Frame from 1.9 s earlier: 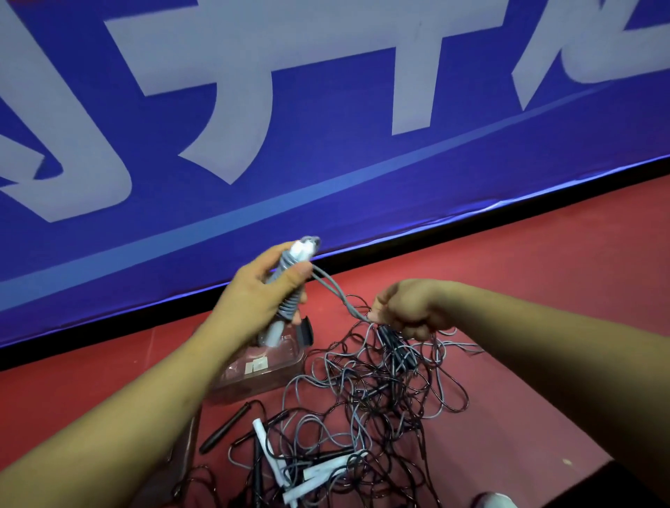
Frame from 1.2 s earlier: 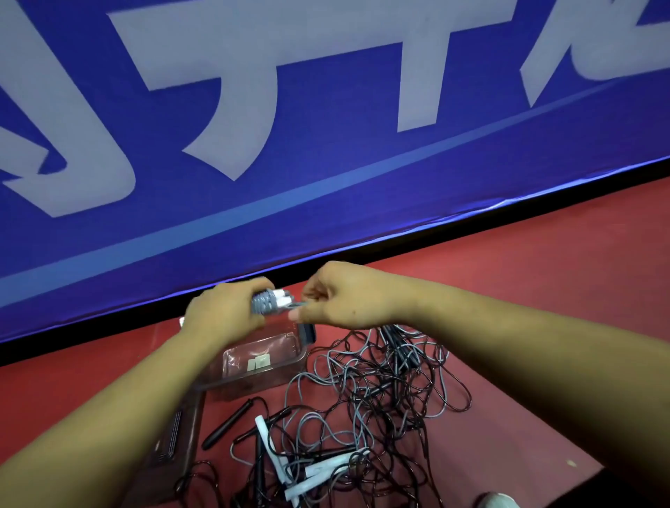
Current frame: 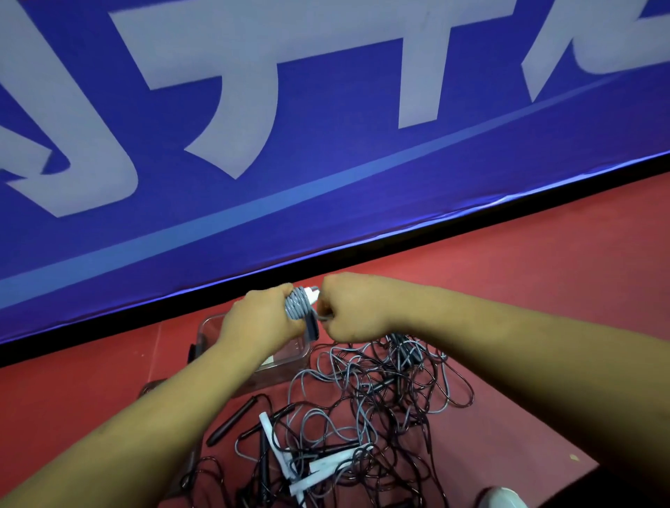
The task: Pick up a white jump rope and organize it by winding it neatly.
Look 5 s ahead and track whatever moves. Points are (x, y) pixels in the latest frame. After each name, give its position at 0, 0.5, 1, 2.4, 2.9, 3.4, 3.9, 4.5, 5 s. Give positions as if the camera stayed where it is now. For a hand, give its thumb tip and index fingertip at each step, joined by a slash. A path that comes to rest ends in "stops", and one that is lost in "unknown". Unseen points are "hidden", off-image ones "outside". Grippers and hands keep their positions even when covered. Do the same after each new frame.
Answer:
white jump rope with gray cord: (296, 306) (311, 315) (313, 302) (305, 301) (313, 302) (302, 301) (311, 301) (301, 295) (306, 296)
left hand: (303, 319)/(293, 307) (320, 338)/(317, 322) (324, 250)/(334, 244) (325, 251)/(331, 247) (335, 246)/(348, 255) (314, 244)/(326, 252) (321, 245)/(332, 257) (306, 237)/(321, 246) (308, 238)/(326, 245)
right hand: (335, 318)/(347, 323) (320, 276)/(336, 294) (329, 254)/(347, 263) (316, 243)/(325, 243) (342, 230)/(347, 225) (335, 251)/(326, 240) (345, 223)/(345, 225) (327, 247)/(322, 243) (332, 214)/(333, 218)

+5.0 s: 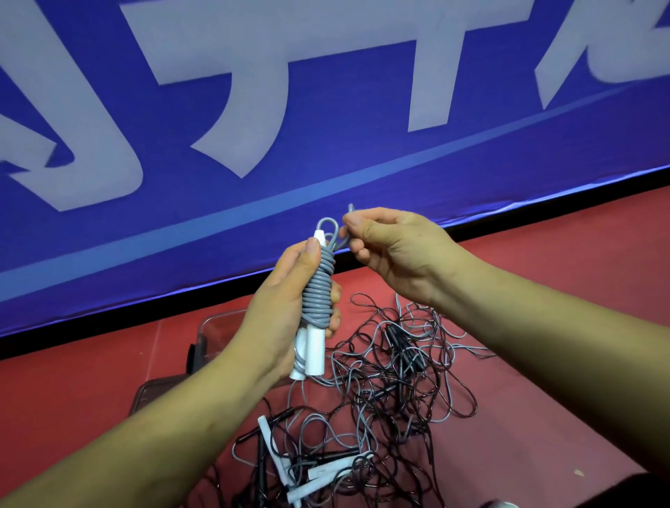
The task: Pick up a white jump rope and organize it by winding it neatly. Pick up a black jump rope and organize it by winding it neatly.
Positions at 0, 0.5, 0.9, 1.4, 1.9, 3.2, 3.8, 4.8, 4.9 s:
white jump rope with gray cord: (316, 302) (317, 308) (315, 310) (304, 318) (301, 319) (310, 319) (306, 331) stops
black jump rope: hidden hidden hidden hidden hidden (348, 360) (339, 335) (362, 261) (337, 294)
left hand: (318, 241)/(335, 248) (331, 255)/(339, 255) (339, 269)/(340, 257) (345, 289)/(345, 277) (335, 284)/(336, 272) (312, 334)/(305, 325) (330, 352)/(332, 357) (338, 277)/(338, 300) (331, 296)/(328, 308)
right hand: (342, 217)/(343, 222) (334, 246)/(338, 250) (339, 255)/(326, 237) (337, 257)/(334, 274) (356, 240)/(354, 248) (335, 342)/(330, 337) (351, 335)/(351, 342) (453, 221)/(456, 223) (451, 228)/(453, 232)

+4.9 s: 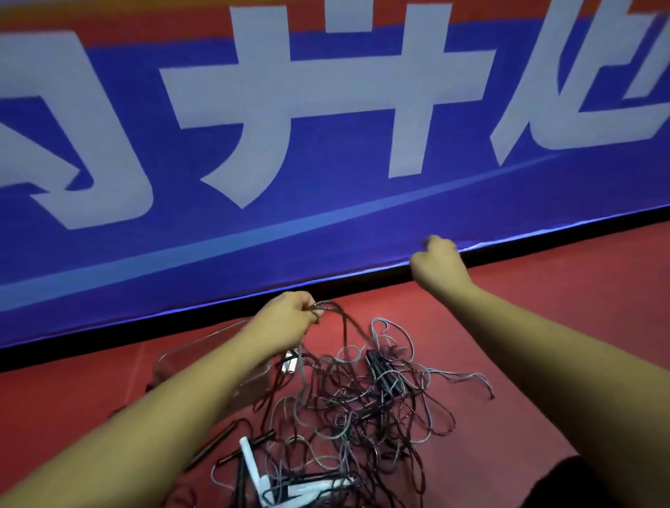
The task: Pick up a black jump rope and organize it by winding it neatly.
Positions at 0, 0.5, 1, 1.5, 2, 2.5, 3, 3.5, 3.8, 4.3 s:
black jump rope: (325, 310) (323, 294) (341, 300) (345, 278) (345, 305) (340, 279) (322, 293) (310, 334) (310, 315) (276, 285)
left hand: (320, 310)/(317, 320) (325, 317)/(323, 322) (341, 297)/(341, 315) (322, 299)/(312, 328) (343, 295)/(335, 320) (316, 301)/(307, 319) (323, 316)/(320, 323) (314, 274)/(315, 288) (306, 247)/(306, 264) (281, 250)/(288, 252)
right hand: (420, 258)/(422, 261) (336, 277)/(348, 296) (375, 294)/(364, 266) (398, 251)/(400, 267) (346, 298)/(344, 319) (411, 281)/(411, 287) (350, 271)/(358, 288) (399, 281)/(407, 278) (326, 340)/(324, 349) (351, 334)/(356, 347)

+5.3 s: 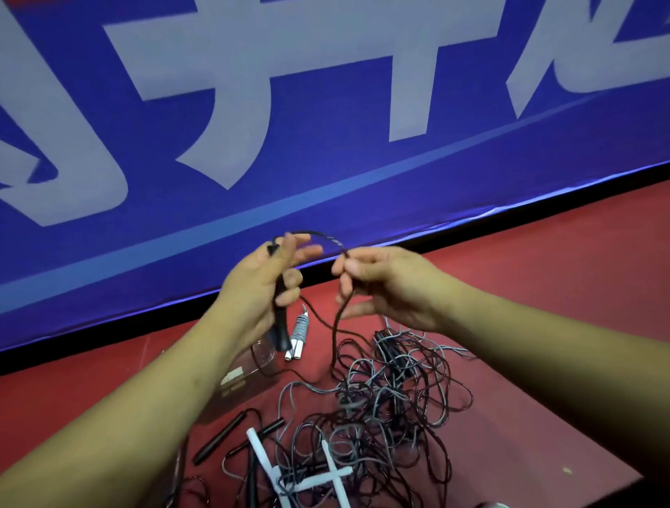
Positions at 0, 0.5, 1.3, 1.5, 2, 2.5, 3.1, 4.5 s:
black jump rope: (280, 299) (305, 328) (333, 352) (322, 353) (325, 320) (330, 311) (327, 308) (271, 250)
left hand: (296, 242)/(313, 244) (341, 290)/(343, 288) (368, 309)/(376, 337) (375, 321)/(362, 334) (350, 320)/(349, 326) (342, 332)/(359, 335) (339, 329)/(348, 335) (286, 236)/(295, 241)
right hand: (341, 264)/(333, 271) (396, 237)/(384, 254) (363, 269)/(358, 285) (344, 254)/(351, 259) (341, 253)/(373, 278) (350, 256)/(369, 277) (362, 258)/(368, 268) (300, 303)/(306, 330)

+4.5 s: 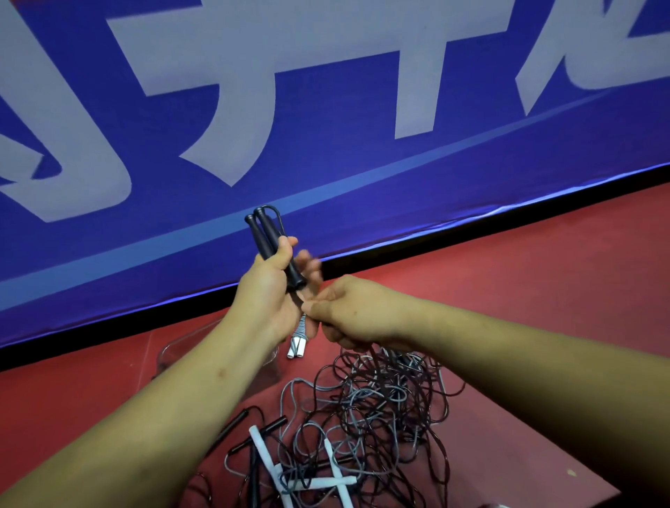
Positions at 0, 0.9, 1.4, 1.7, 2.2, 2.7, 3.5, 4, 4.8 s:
black jump rope: (274, 249) (315, 293) (345, 325) (339, 263) (283, 283) (352, 312) (306, 269) (315, 309) (338, 289)
left hand: (290, 236)/(299, 240) (323, 307)/(326, 313) (352, 347)/(350, 347) (351, 278)/(336, 275) (287, 292)/(275, 273) (358, 339)/(368, 317) (324, 279)/(305, 276) (316, 327)/(321, 302) (357, 310)/(353, 256)
right hand: (304, 303)/(310, 332) (362, 279)/(394, 277) (368, 265)/(372, 266) (364, 284)/(364, 299) (297, 332)/(319, 347) (342, 273)/(350, 286) (344, 307)/(346, 320) (332, 313)/(341, 322) (363, 297)/(364, 311)

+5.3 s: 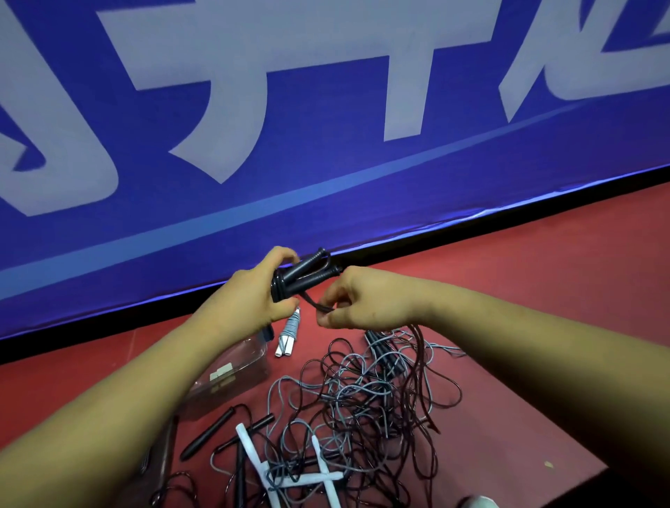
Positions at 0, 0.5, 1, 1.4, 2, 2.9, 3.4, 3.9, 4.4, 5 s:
black jump rope: (293, 281) (325, 321) (325, 286) (295, 268) (328, 335) (257, 260) (299, 303) (339, 316) (276, 255) (312, 317)
left hand: (297, 301)/(298, 270) (350, 344)/(333, 324) (348, 308)/(334, 275) (314, 282)/(300, 273) (341, 363)/(327, 341) (275, 260)/(263, 260) (308, 326)/(302, 306) (362, 341)/(345, 326) (303, 263)/(285, 258) (323, 349)/(313, 324)
right hand: (319, 317)/(330, 327) (321, 306)/(337, 290) (343, 297)/(341, 310) (328, 300)/(332, 320) (336, 331)/(341, 305) (320, 294)/(315, 298) (328, 284)/(322, 291) (351, 281)/(350, 284) (351, 317)/(360, 325) (334, 266)/(341, 280)

